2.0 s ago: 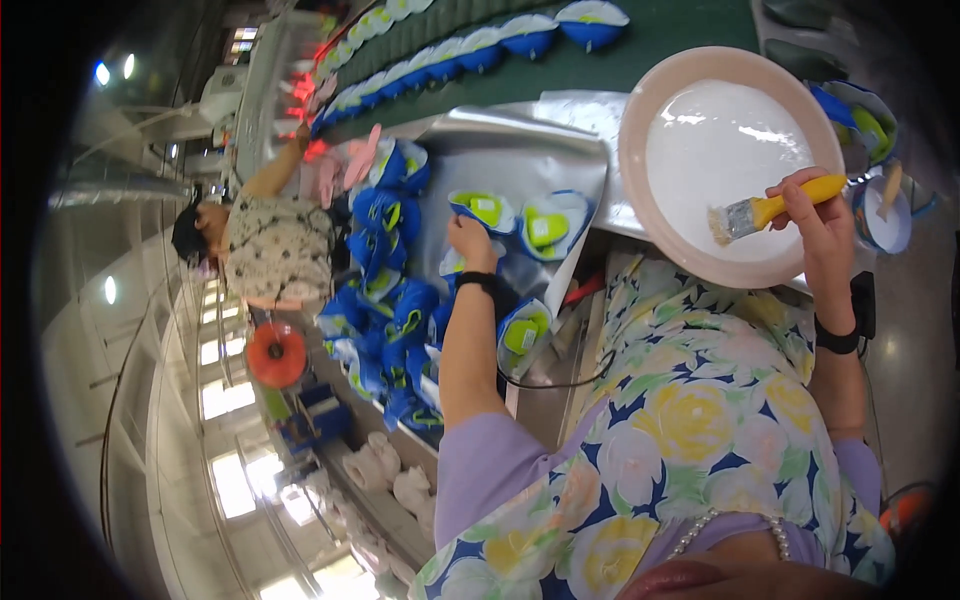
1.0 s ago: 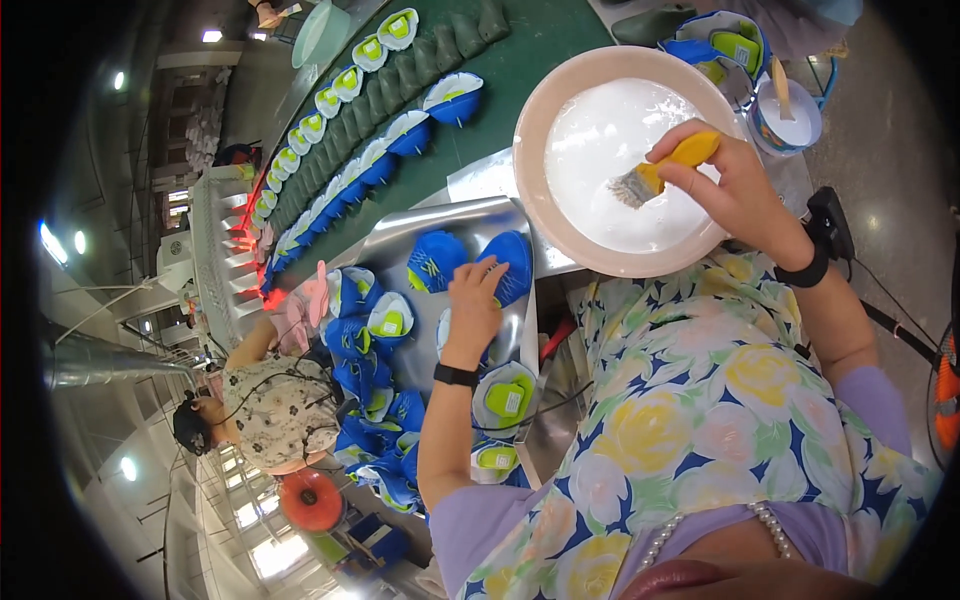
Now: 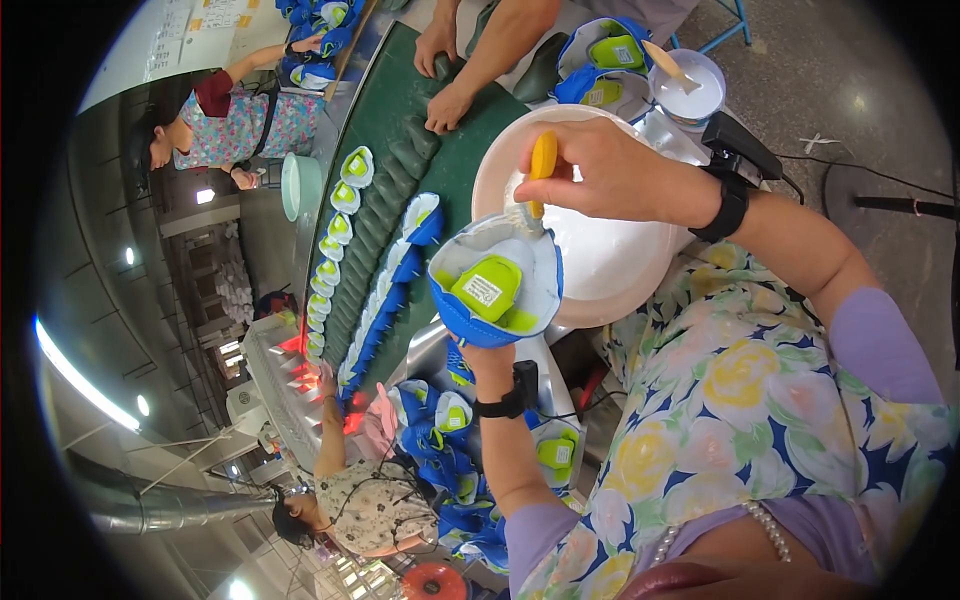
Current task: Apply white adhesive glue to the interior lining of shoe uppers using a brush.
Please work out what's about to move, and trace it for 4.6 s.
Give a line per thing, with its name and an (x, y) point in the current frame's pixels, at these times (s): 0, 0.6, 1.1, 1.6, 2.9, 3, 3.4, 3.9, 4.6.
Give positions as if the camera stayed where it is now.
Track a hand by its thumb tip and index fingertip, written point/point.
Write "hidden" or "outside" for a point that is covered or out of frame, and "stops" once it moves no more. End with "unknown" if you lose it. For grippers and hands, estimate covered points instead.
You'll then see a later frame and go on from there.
yellow-handled glue brush: (538, 177) (561, 200) (537, 242) (542, 222) (574, 229) (584, 258) (588, 211) (533, 165) (590, 167)
blue shoe upper with green tongue: (495, 280) (493, 279) (540, 292) (541, 295) (443, 196) stops
blue shoe upper with green tongue: (459, 360) (459, 360) (459, 360) (459, 360) (459, 360) (485, 344) (515, 346) (503, 271) (514, 247)
left hand: (490, 307)/(461, 283) (457, 297)/(457, 272) (526, 284)/(550, 277) (487, 277)/(500, 249) (457, 371)/(437, 360) (484, 367)/(470, 350) (511, 354)/(508, 332) (508, 288)/(477, 259) (463, 265)/(469, 248)
right hand: (526, 201)/(538, 176) (548, 206)/(556, 196) (542, 268)/(539, 248) (549, 246)/(541, 231) (574, 225)/(573, 220) (583, 254)/(580, 245) (592, 222)/(588, 206) (528, 174)/(532, 159) (591, 178)/(587, 167)

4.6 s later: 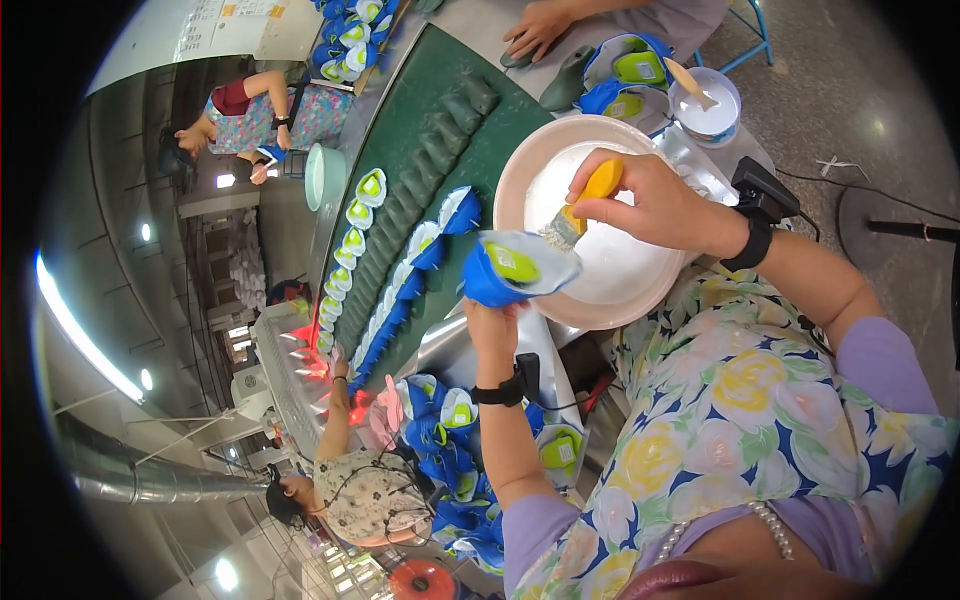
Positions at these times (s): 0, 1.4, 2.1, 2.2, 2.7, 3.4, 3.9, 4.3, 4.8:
yellow-handled glue brush: (585, 202) (583, 163) (621, 176) (628, 171) (622, 203) (609, 236) (581, 145) (594, 131) (605, 159)
blue shoe upper with green tongue: (516, 268) (467, 248) (449, 200) stops
blue shoe upper with green tongue: (458, 408) (458, 408) (458, 408) (458, 408) (479, 381) (559, 325) (532, 279) (515, 228) (516, 219)
left hand: (471, 280)/(478, 263) (462, 268)/(460, 253) (473, 231)/(454, 226) (449, 253)/(434, 248) (481, 402)/(483, 404) (568, 326)/(553, 313) (505, 298)/(489, 271) (523, 273)/(493, 252) (485, 264)/(466, 242)
right hand: (584, 213)/(582, 202) (581, 174)/(581, 159) (622, 166)/(619, 159) (625, 159)/(623, 153) (618, 196)/(620, 189) (611, 244)/(605, 233) (587, 160)/(579, 147) (580, 144)/(598, 128) (593, 159)/(601, 155)

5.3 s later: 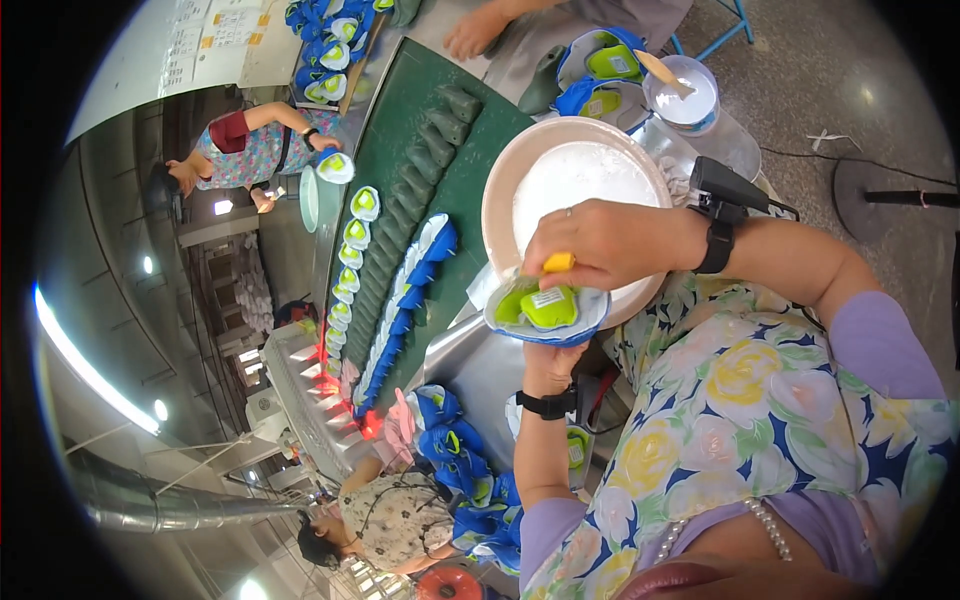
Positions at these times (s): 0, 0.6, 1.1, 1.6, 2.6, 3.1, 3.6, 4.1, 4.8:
yellow-handled glue brush: (552, 265) (550, 219) (600, 190) (604, 193) (590, 211) (555, 186) (570, 184) (574, 186) (570, 225)
blue shoe upper with green tongue: (546, 307) (536, 290) (441, 233) (440, 219) stops
blue shoe upper with green tongue: (523, 415) (523, 415) (523, 415) (523, 415) (530, 353) (505, 308) (521, 265) (528, 273) (556, 271)
left hand: (517, 298)/(555, 277) (494, 286)/(501, 260) (462, 240)/(459, 236) (455, 292)/(444, 288) (537, 375)/(545, 355) (488, 333)/(477, 314) (509, 303)/(484, 281) (500, 283)/(516, 271) (540, 277)/(565, 269)
right hand: (552, 288)/(545, 274) (553, 247)/(549, 231) (601, 183)/(602, 176) (604, 181)/(601, 176) (587, 214)/(589, 202) (560, 191)/(553, 180) (555, 192)/(575, 175) (568, 189)/(570, 178) (576, 251)/(568, 231)

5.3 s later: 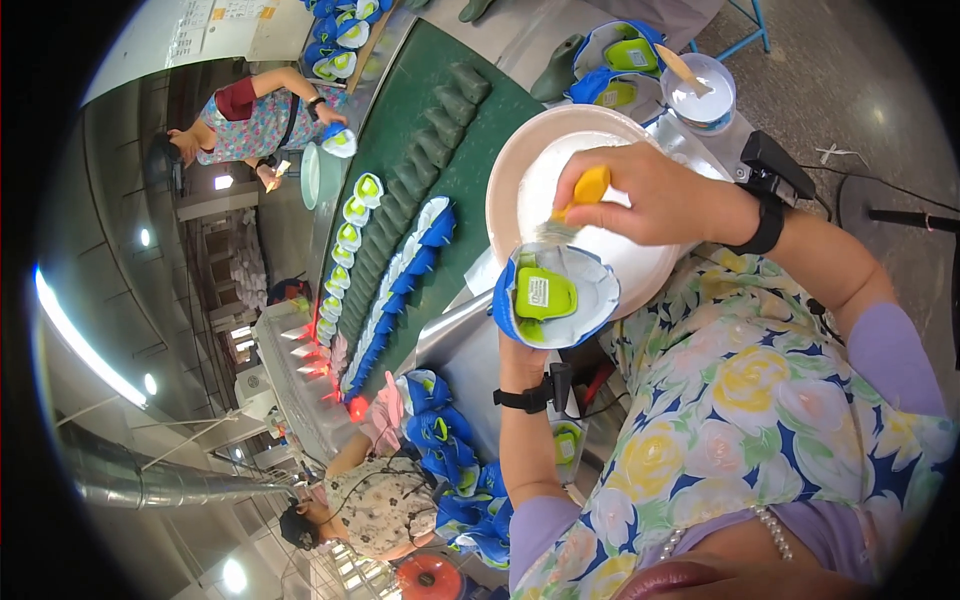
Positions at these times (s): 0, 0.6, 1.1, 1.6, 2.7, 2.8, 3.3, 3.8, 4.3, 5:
yellow-handled glue brush: (576, 204) (554, 189) (610, 168) (601, 206) (625, 228) (625, 222) (590, 260) (580, 227) (592, 216) (596, 178)
blue shoe upper with green tongue: (555, 295) (511, 270) (452, 203) (434, 222) stops
blue shoe upper with green tongue: hidden hidden hidden (526, 439) (481, 321) (490, 317) (499, 293) (521, 294) (520, 320) (478, 327)
left hand: (505, 286)/(525, 261) (469, 267)/(481, 243) (468, 225)/(447, 216) (484, 392)/(474, 384) (544, 382)/(532, 353) (553, 385)/(542, 355) (507, 308)/(478, 288) (529, 306)/(515, 282) (529, 341)/(517, 322) (459, 337)/(455, 320)
right hand: (578, 223)/(576, 208) (549, 217)/(549, 195) (608, 161)/(612, 152) (599, 190)/(599, 186) (619, 215)/(621, 207) (619, 215)/(621, 208) (593, 276)/(589, 263) (581, 232)/(580, 218) (591, 221)/(590, 211) (599, 187)/(596, 174)

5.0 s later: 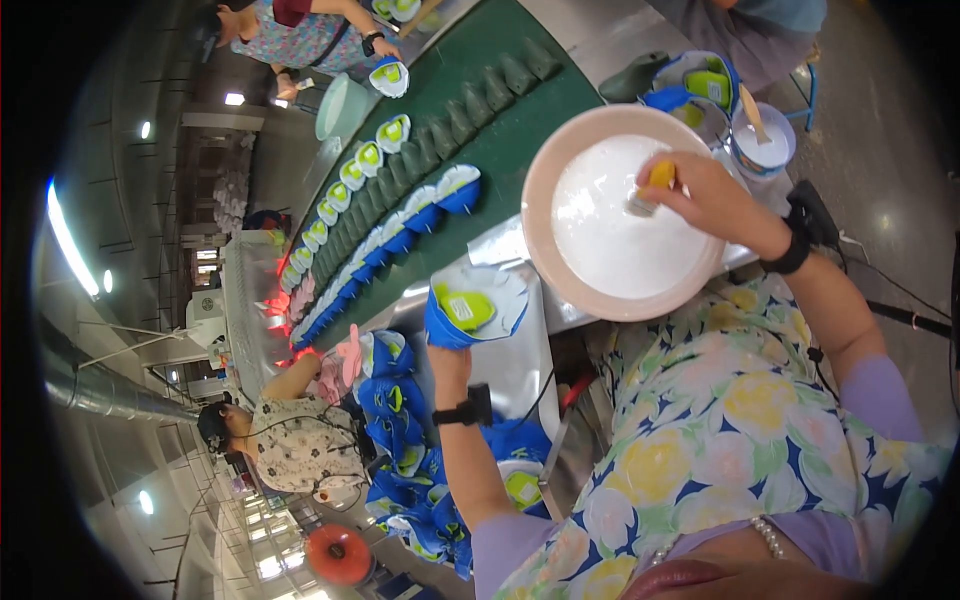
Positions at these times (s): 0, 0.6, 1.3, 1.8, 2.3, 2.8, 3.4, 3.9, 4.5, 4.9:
yellow-handled glue brush: (653, 187) (638, 172) (630, 211) (647, 189) (661, 158) (686, 181) (645, 217) (673, 211) (692, 221) (669, 249)
blue shoe upper with green tongue: (477, 306) (551, 233) (584, 272) (594, 275) (498, 208) (479, 181) (469, 182) stops
blue shoe upper with green tongue: hidden hidden hidden hidden hidden hidden (533, 480) (512, 412) (435, 327) (435, 327)
left hand: (447, 314)/(445, 296) (526, 261)/(494, 234) (546, 248)/(581, 240) (543, 252)/(559, 238) (485, 235)/(489, 226) (483, 213)/(459, 215) (526, 526)/(507, 516) (549, 432)/(531, 426) (497, 438)/(483, 418) (617, 494)/(577, 471)
right hand: (653, 196)/(653, 184) (628, 180)/(642, 171) (629, 225)/(622, 205) (641, 201)/(644, 187) (659, 156)/(663, 149) (685, 174)/(689, 169) (646, 213)/(644, 204) (674, 197)/(672, 190) (699, 199)/(695, 194) (671, 226)/(662, 221)

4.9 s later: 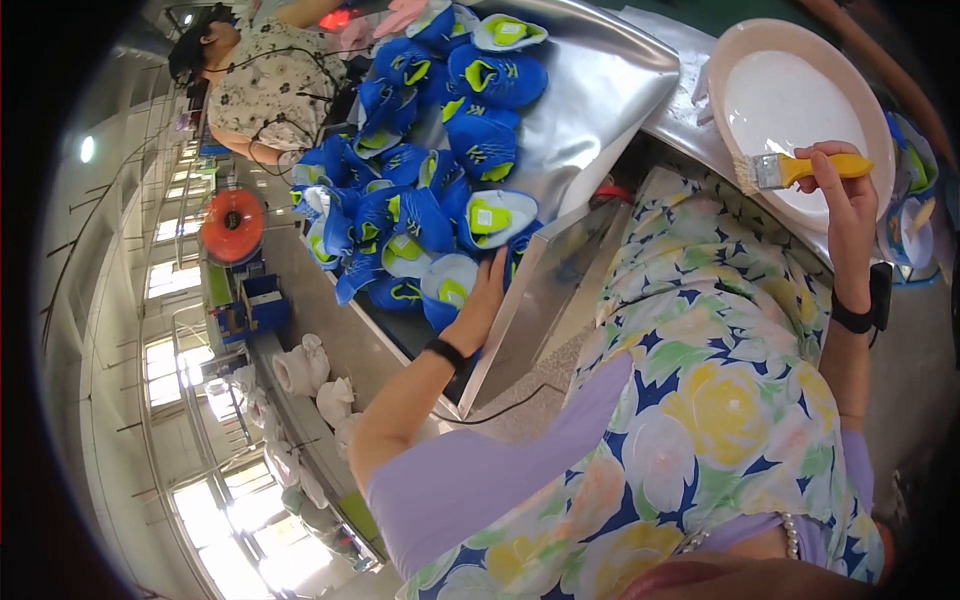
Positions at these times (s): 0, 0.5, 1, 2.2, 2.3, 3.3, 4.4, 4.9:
yellow-handled glue brush: (799, 168) (794, 175) (798, 181) (853, 146) (855, 141) (883, 93) (844, 93) (854, 73)
blue shoe upper with green tongue: (483, 141) (468, 110) (566, 141) (549, 26) outside (805, 38) (798, 91) (787, 80)
left hand: (520, 310)/(508, 256) (492, 123)/(448, 104) (357, 212)/(378, 207) (512, 48)/(502, 33) (548, 43)/(539, 26) (697, 38)/outside (733, 71)/(754, 101) (716, 31)/(732, 43)
right hand: (822, 157)/(814, 148) (816, 162)/(810, 157) (815, 175)/(812, 169) (831, 136)/(830, 130) (856, 141)/(855, 139) (879, 86)/(885, 97) (834, 104)/(837, 92) (853, 86)/(856, 79)

